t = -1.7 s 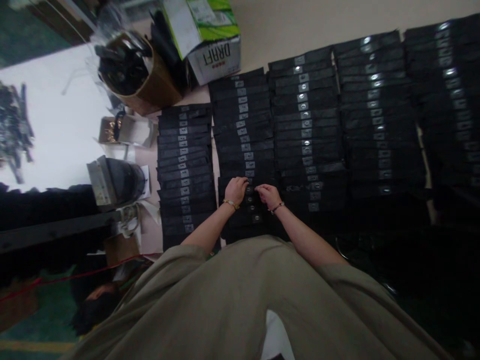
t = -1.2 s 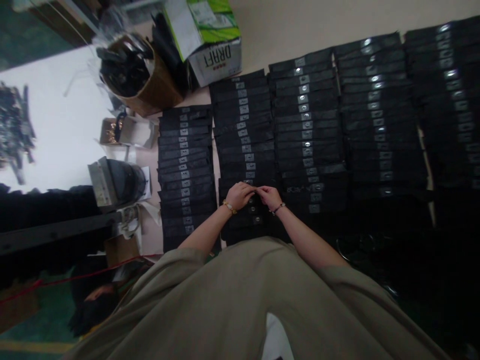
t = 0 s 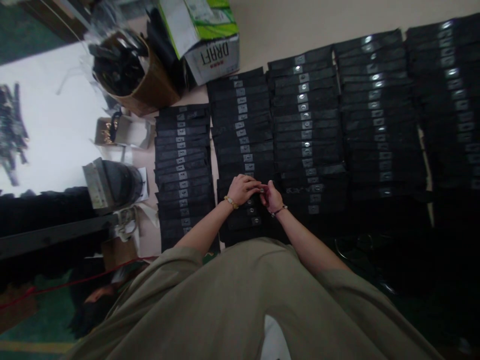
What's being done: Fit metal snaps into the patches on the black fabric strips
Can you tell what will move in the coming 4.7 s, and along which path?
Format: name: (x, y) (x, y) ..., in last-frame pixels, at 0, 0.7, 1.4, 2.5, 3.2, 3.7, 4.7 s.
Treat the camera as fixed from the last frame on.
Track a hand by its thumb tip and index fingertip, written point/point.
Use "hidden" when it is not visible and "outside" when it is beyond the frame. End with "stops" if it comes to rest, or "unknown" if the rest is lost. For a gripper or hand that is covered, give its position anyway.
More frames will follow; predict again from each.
handful of small metal snaps: (265, 190) (261, 166) (264, 168) (263, 167) (265, 161) stops
small shiny metal snap: hidden hidden hidden hidden (250, 158) (248, 157) (246, 148)
left hand: (258, 187)/(260, 183) (249, 166)/(251, 164) (250, 165)/(251, 165) (252, 172)/(253, 166) (250, 159)/(247, 158) (250, 160)/(246, 155) (246, 150)/(245, 148)
right hand: (269, 178)/(255, 189) (259, 166)/(260, 160) (262, 166)/(262, 162) (259, 166)/(258, 163) (260, 163)/(262, 159) stops

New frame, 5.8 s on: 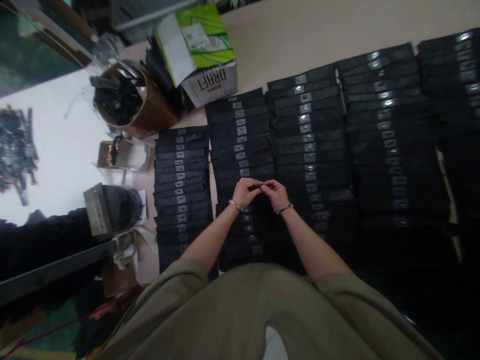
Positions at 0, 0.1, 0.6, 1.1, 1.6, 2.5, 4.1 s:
left hand: (262, 188)/(263, 185) (261, 189)/(263, 185) (260, 190)/(261, 186) (258, 191)/(259, 186) (248, 176)/(248, 172) (244, 174)/(245, 171) (246, 166)/(243, 160)

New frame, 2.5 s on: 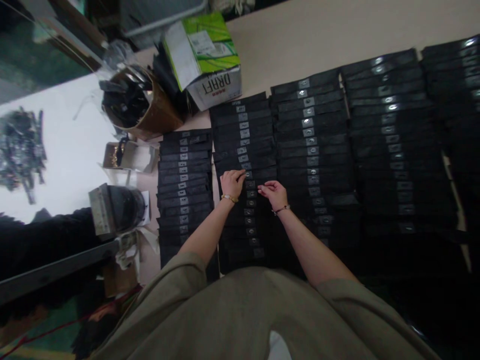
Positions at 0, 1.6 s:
left hand: (247, 176)/(247, 174) (249, 168)/(246, 163)

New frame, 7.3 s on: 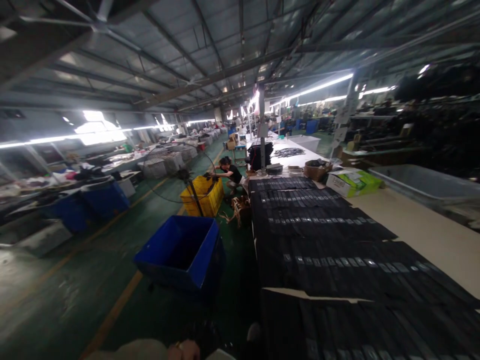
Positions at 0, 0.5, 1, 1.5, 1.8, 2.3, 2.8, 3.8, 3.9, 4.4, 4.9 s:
handful of small metal snaps: hidden hidden hidden hidden hidden hidden (284, 192) (313, 201) stops
small shiny metal snap: hidden hidden hidden hidden hidden hidden (304, 190) (308, 199) stops

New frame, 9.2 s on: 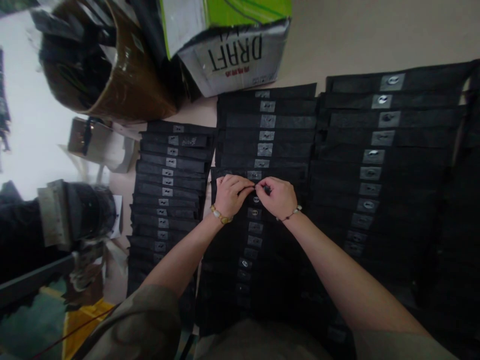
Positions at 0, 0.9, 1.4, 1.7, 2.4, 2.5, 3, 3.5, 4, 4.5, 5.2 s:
handful of small metal snaps: (267, 189) (266, 188) (272, 182) (284, 185) (274, 317) (274, 314) (277, 283) (271, 183) (270, 173) (271, 175) (283, 173)
left hand: (253, 187)/(254, 186) (252, 187)/(254, 184) (234, 204)/(236, 200) (236, 261)/(238, 258) (250, 253)/(251, 249) (250, 255)/(251, 251) (250, 259)/(256, 251) (253, 184)/(255, 180) (255, 175)/(254, 173) (256, 178)/(253, 171) (261, 164)/(263, 161)
right hand: (258, 186)/(257, 190) (259, 188)/(256, 186) (261, 177)/(259, 179) (275, 175)/(276, 168) (268, 307)/(264, 292) (269, 308)/(264, 291) (266, 270)/(269, 273) (261, 179)/(261, 180) (266, 172)/(261, 168) (262, 168)/(262, 168) (271, 158)/(270, 160)

